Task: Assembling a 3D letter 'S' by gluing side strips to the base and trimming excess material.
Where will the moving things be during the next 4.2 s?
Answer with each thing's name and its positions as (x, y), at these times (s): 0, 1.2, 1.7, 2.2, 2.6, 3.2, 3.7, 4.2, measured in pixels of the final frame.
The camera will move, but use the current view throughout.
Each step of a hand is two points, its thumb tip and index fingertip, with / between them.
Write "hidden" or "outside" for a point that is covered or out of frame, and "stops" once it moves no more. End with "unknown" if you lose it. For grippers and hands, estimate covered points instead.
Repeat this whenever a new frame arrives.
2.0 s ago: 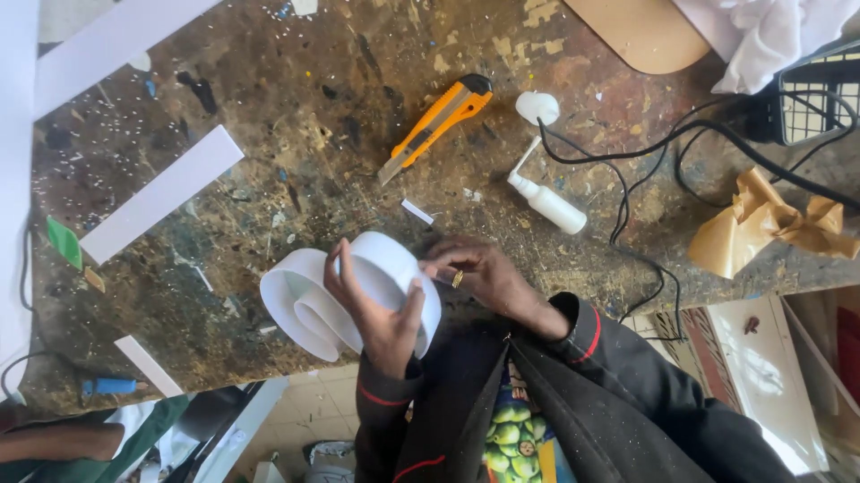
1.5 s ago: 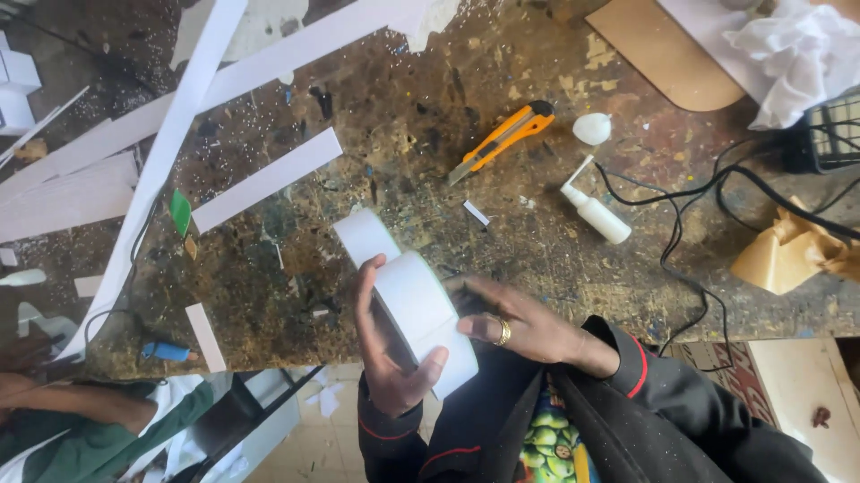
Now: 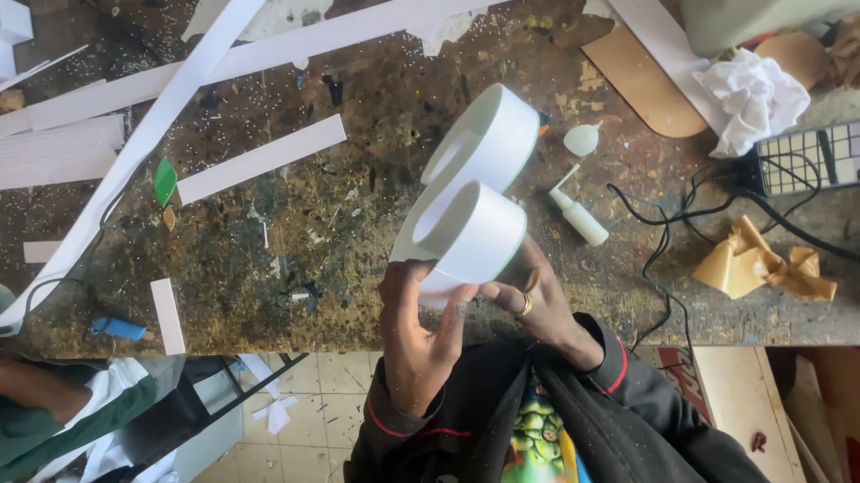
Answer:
green and white 3D letter S: (466, 199) (489, 187) (480, 190) (493, 186) (494, 191) (497, 187) (444, 201) (428, 201)
left hand: (467, 288)/(442, 268) (487, 286)/(477, 268) (485, 278)/(477, 266) (494, 280)/(493, 257) (486, 278)/(480, 251) (491, 272)/(486, 243) (475, 272)/(470, 260) (475, 265)/(476, 268)
right hand: (485, 283)/(489, 210) (489, 292)/(503, 219) (490, 285)/(490, 229) (505, 288)/(507, 226) (503, 293)/(493, 221) (498, 281)/(495, 215) (471, 269)/(466, 229) (528, 229)/(529, 226)

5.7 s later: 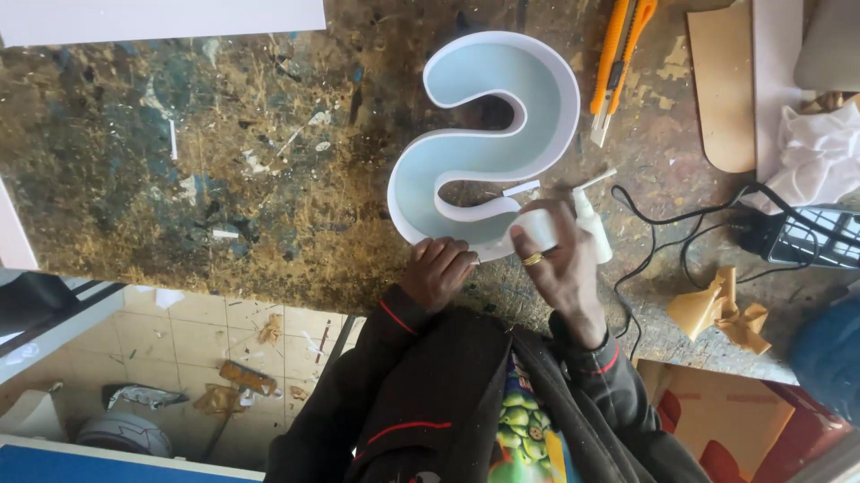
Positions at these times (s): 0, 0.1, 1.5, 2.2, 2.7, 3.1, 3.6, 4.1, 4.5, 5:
translucent glue squeeze bottle: (533, 231) (513, 222) (569, 265) (558, 285) (558, 282) (557, 274) (554, 269) (550, 261) (552, 260) (631, 226)
right hand: (507, 232)/(516, 213) (497, 228)/(508, 213) (564, 252)/(563, 233) (537, 271)/(544, 251) (539, 270)/(547, 249) (538, 266)/(546, 249) (537, 264)/(544, 245) (530, 260)/(536, 242) (534, 259)/(539, 240) (618, 244)/(645, 238)

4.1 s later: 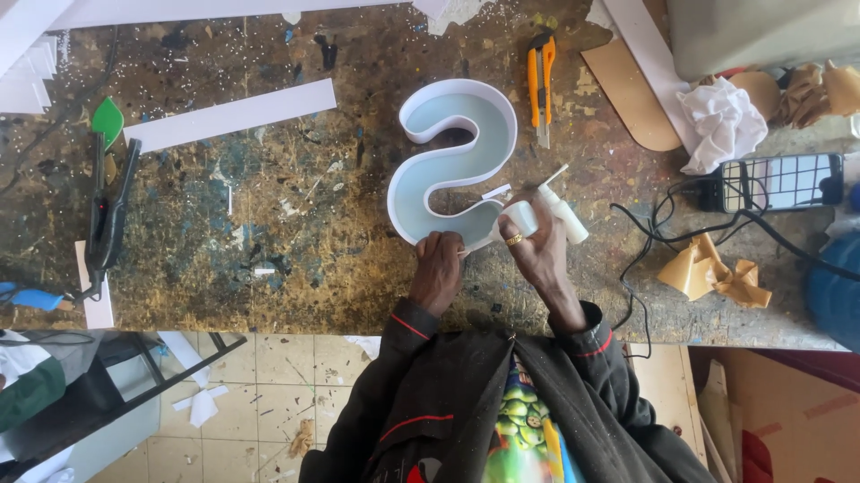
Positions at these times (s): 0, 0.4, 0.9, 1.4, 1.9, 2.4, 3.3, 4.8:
translucent glue squeeze bottle: (517, 220) (519, 220) (577, 186) (604, 194) stops
white spray bottle with long nozzle: (568, 220) (568, 220) (568, 220) (568, 220) (568, 220) (568, 220) (568, 220) (514, 267)
left hand: (458, 250)/(464, 257) (459, 249)/(465, 256) (464, 247)/(463, 256) (470, 249)/(462, 253) stops
right hand: (499, 219)/(504, 210) (502, 217)/(505, 208) (568, 197)/(591, 191) (594, 213)/(621, 207) (495, 248)/(495, 236) (490, 249)/(491, 246) (488, 244)/(491, 244) (504, 252)/(513, 282)

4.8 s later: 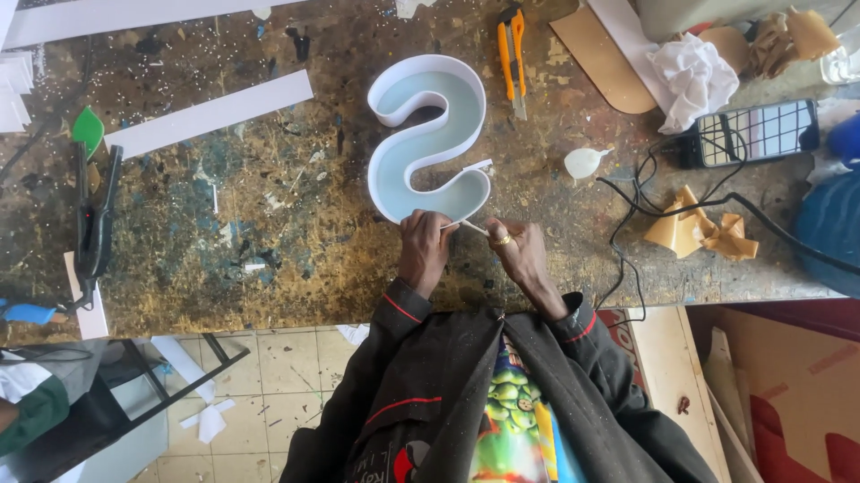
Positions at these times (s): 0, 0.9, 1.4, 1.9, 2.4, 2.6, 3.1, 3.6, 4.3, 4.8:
white spray bottle with long nozzle: (500, 241) (555, 192) stops
right hand: (487, 224)/(500, 254) (470, 217)/(467, 212) (466, 216)/(471, 214) (465, 215)/(471, 214) (467, 214)/(472, 214) (465, 212)/(470, 214) (462, 213)/(472, 214) (463, 213)/(471, 214) (466, 212)/(473, 214) (467, 213)/(480, 217)

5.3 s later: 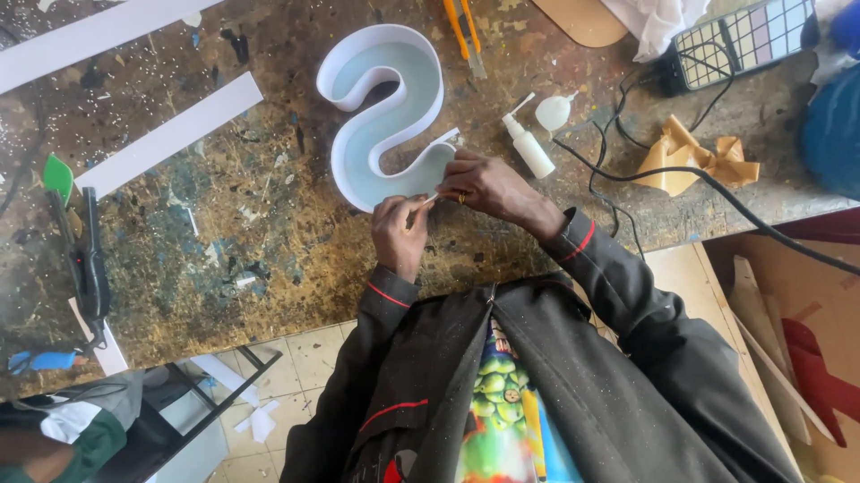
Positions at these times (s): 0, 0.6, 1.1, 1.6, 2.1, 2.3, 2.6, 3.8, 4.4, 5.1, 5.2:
green and white 3D letter S: (388, 121) (389, 114) (393, 122) (383, 134) (372, 136) (374, 135) (373, 133) (389, 124) (389, 116) (318, 100) (310, 108)
left hand: (427, 202)/(423, 201) (429, 202)/(422, 199) (382, 200)/(366, 211) (335, 203)/(349, 197) (319, 204)/(346, 193) (319, 203)/(347, 193) (320, 203)/(348, 194) (329, 207)/(363, 206) (342, 211)/(362, 187) (369, 238)/(283, 183) (342, 233)/(287, 186)
right hand: (436, 194)/(450, 193) (438, 190)/(442, 186) (486, 200)/(484, 197) (522, 172)/(545, 148) (522, 177)/(543, 148) (522, 176)/(543, 148) stops

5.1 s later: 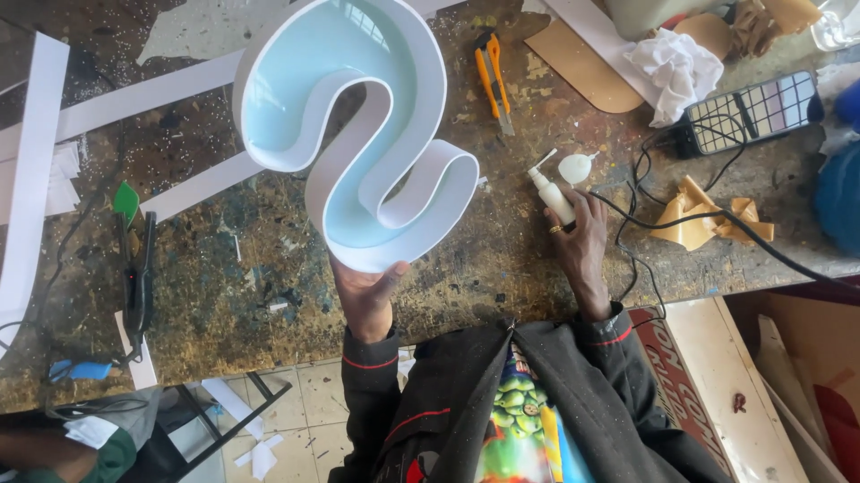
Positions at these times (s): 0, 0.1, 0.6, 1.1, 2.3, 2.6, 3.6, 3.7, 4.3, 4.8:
green and white 3D letter S: (370, 141) (361, 147) (404, 160) (399, 186) (388, 207) (389, 216) (379, 270) (379, 270) (418, 227) (439, 232)
left hand: (403, 262)/(331, 210) (380, 256)/(333, 212) (356, 246)/(402, 232) (337, 260)/(392, 263) (299, 254)/(326, 233) (342, 249)/(320, 216) (357, 262)/(324, 227) (359, 262)/(324, 225) (381, 243)/(360, 225) (402, 253)/(375, 233)
right hand: (544, 211)/(564, 192) (546, 211)/(563, 192) (534, 221)/(573, 185) (486, 187)/(490, 165) (461, 249)/(460, 194) (458, 255)/(456, 199) (476, 282)/(474, 226) (476, 282)/(475, 226) (498, 208)/(492, 189) (495, 210)/(502, 190)

